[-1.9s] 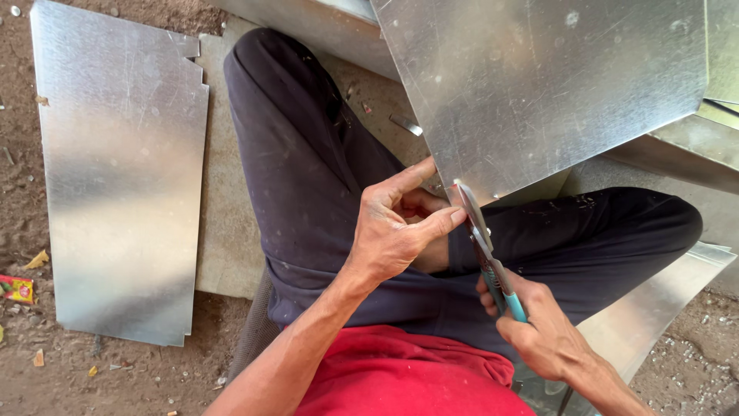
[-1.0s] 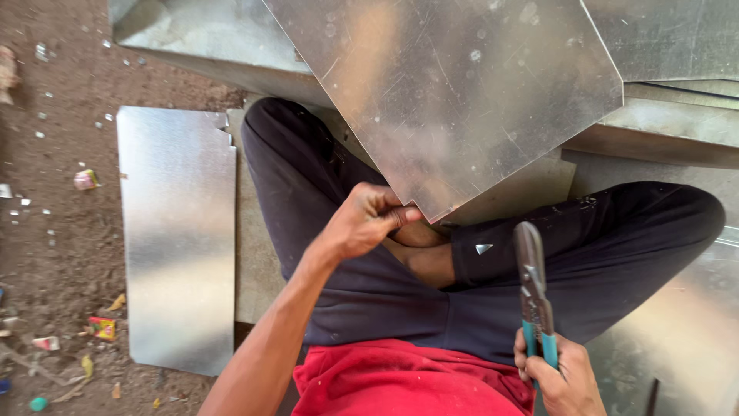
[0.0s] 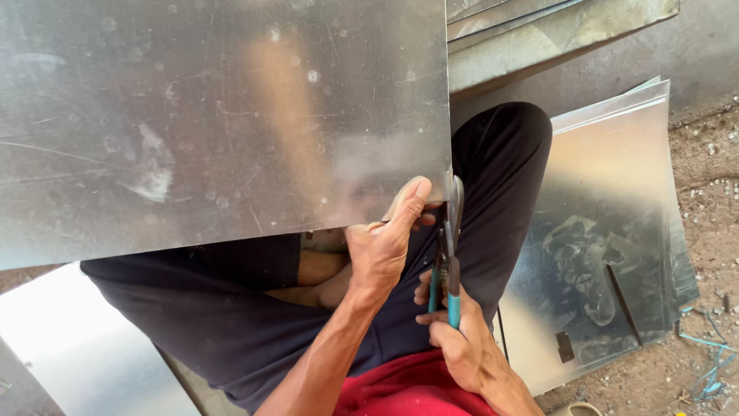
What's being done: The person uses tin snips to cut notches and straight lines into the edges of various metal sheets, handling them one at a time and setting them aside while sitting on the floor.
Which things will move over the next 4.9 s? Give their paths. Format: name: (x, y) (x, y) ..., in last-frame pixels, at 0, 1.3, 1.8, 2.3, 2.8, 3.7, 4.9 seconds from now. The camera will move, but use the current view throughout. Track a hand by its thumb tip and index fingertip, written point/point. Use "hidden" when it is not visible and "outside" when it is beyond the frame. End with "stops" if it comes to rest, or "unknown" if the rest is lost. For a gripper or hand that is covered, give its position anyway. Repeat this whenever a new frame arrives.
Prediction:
tin snips with teal handles: (448, 252) (452, 263) (406, 272) (258, 330) (235, 334) (306, 300) (370, 283)
scratched metal sheet: (219, 121) (164, 116) (192, 115) (88, 393) (111, 381) stops
metal sheet with round smudges: outside outside outside outside outside (353, 34) (259, 150)
left hand: (423, 191)/(423, 180) (370, 207)/(374, 203) (102, 236)/(150, 246) outside (27, 355)/(46, 326) (169, 302)/(180, 282) (295, 241)/(308, 224)
right hand: (438, 327)/(421, 279) (455, 318)/(447, 308) (428, 350)/(407, 329) (313, 378)/(303, 372) (281, 387)/(273, 380) (330, 371)/(317, 342) (372, 361)/(352, 318)

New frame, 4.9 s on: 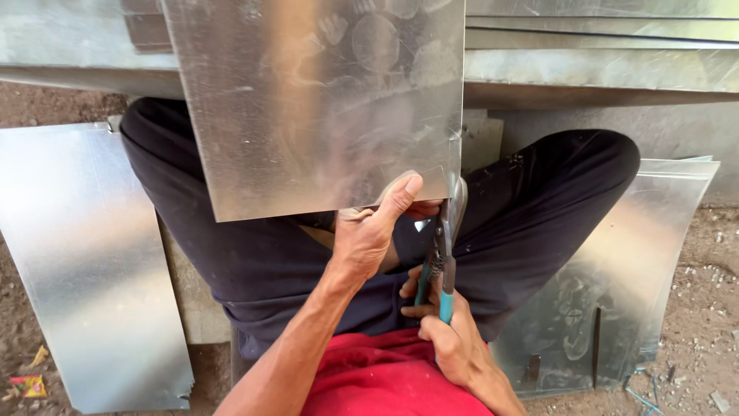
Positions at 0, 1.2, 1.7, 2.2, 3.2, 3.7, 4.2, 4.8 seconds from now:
tin snips with teal handles: (443, 252) (443, 227) (379, 224) (343, 205) (378, 217) (391, 215) (438, 263) (463, 276)
metal sheet with round smudges: (323, 92) (308, 106) (200, 52) (138, 87) (247, 47) (268, 37) (278, 14) (314, 13)
left hand: (414, 184)/(421, 174) (410, 196)/(418, 188) (253, 212)/(231, 173) (223, 217)/(200, 174) (291, 189)/(276, 158) (298, 190)/(280, 152) (315, 171)/(304, 140) (340, 179)/(346, 167)
right hand: (428, 324)/(410, 280) (412, 282)/(411, 275) (413, 293)/(383, 261) (381, 260)/(357, 242) (392, 296)/(376, 253) (394, 274)/(394, 271) (444, 329)/(429, 316) (458, 331)/(444, 312)

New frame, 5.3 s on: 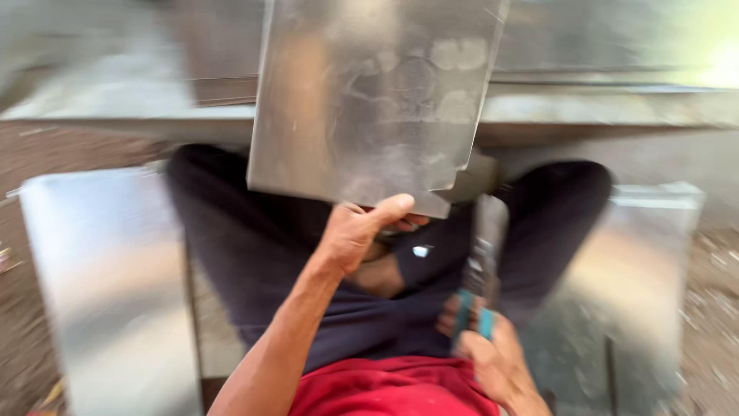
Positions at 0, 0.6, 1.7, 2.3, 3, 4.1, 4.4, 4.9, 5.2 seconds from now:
tin snips with teal handles: (479, 275) (477, 265) (394, 281) (396, 259) (430, 267) (389, 219) (400, 214) (480, 268) (448, 265)
metal sheet with round smudges: (372, 87) (392, 104) (399, 109) (399, 94) (450, 11) (328, 82) (330, 80) (329, 60) (382, 87)
left hand: (404, 199)/(412, 198) (447, 206)/(454, 202) (314, 228)/(311, 215) (314, 224)/(296, 219) (372, 184)/(382, 181) (280, 233)/(255, 242) (275, 237)/(257, 231) (253, 159)/(295, 184) (371, 180)/(375, 172)
right hand: (467, 338)/(453, 310) (465, 315)/(458, 310) (423, 345)/(401, 315) (423, 312)/(418, 307) (440, 322)/(436, 319) (431, 246)/(413, 232) (451, 225)/(446, 226) (494, 323)/(491, 320) (471, 319)/(461, 310)

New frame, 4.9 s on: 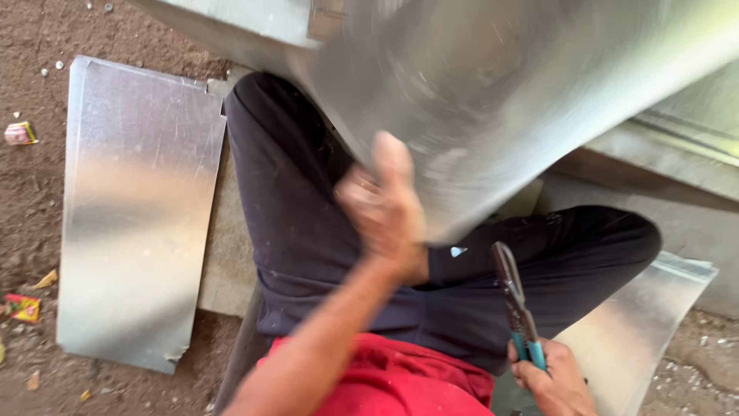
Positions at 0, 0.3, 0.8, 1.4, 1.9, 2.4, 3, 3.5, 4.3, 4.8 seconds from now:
tin snips with teal handles: (517, 310) (492, 297) (480, 270) (519, 309) (532, 299) (518, 302) (455, 270) (459, 267) (524, 308) (529, 296)
metal sheet with round smudges: (502, 75) (514, 114) (518, 128) (515, 118) (473, 128) (440, 116) (446, 116) (444, 115) (471, 98) (517, 103)
left hand: (386, 140)/(409, 177) (471, 196)/(471, 189) (416, 202)/(424, 196) (456, 168)/(441, 214) (553, 228)/(552, 224) (544, 217)/(545, 215) (414, 228)/(395, 178) (416, 229)/(402, 178) (422, 221)/(427, 212) (571, 241)/(566, 232)
right hand: (518, 366)/(514, 362) (504, 356)/(493, 344) (498, 322)/(487, 306) (524, 368)/(503, 340) (510, 348)/(499, 328) (492, 356)/(475, 335) (476, 344)/(449, 290) (475, 328)/(462, 313) (503, 363)/(493, 353) (500, 343)/(488, 306)

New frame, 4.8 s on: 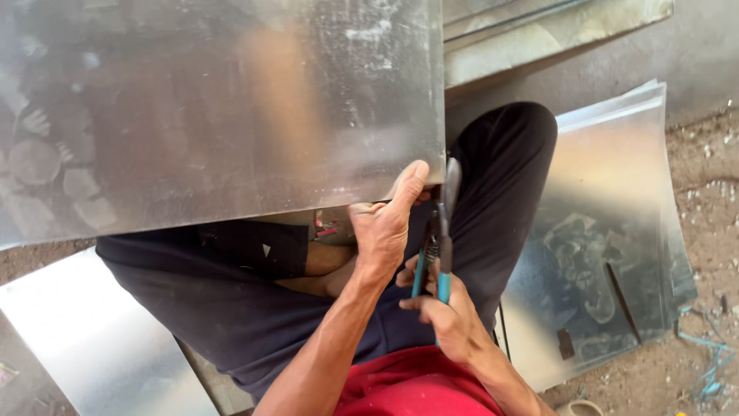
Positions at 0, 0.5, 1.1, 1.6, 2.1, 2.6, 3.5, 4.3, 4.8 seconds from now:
tin snips with teal handles: (439, 237) (447, 238) (457, 253) (414, 260) (291, 285) (259, 332) (261, 299) (375, 262) (340, 273)
metal sheet with round smudges: (214, 110) (212, 106) (148, 92) (188, 88) (58, 346) (126, 364) (121, 368) stops
streaked metal sheet: outside outside outside outside outside outside outside outside (398, 20)
left hand: (420, 174)/(418, 165) (434, 181)/(430, 176) (383, 200)/(374, 196) (128, 185)/(167, 193) outside (132, 365)/(136, 365) (12, 284)/outside (205, 253)/(218, 241) (232, 258)/(235, 232)
right hand: (428, 303)/(411, 268) (435, 294)/(429, 290) (464, 306)/(458, 303) (433, 328)/(409, 309) (333, 350)/(318, 337) (304, 380)/(295, 372) (309, 357)/(295, 348) (398, 316)/(390, 304) (365, 347)/(348, 321)

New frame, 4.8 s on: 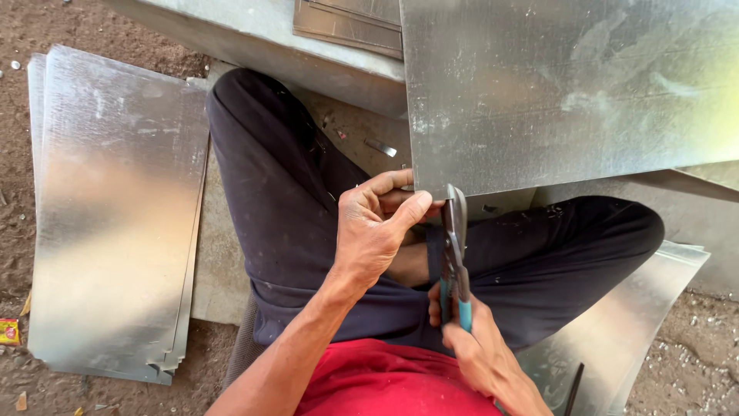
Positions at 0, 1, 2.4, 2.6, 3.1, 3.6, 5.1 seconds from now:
tin snips with teal handles: (454, 260) (465, 278) (485, 277) (494, 290) (532, 296) (537, 278) (407, 241)
streaked metal sheet: (572, 90) (473, 97) (487, 100) (457, 94) (600, 107) (676, 133) (218, 116)
left hand: (427, 195)/(433, 175) (391, 161)/(390, 212) (508, 199)/(491, 193) (490, 193)/(483, 196) (484, 196)/(483, 196) (572, 217)/(566, 207) (340, 209)/(317, 160)
right hand: (450, 334)/(434, 303) (475, 347)/(448, 322) (490, 333)/(487, 326) (479, 341)/(474, 337) (503, 352)/(490, 320) (505, 325)/(497, 310) (434, 308)/(405, 272)

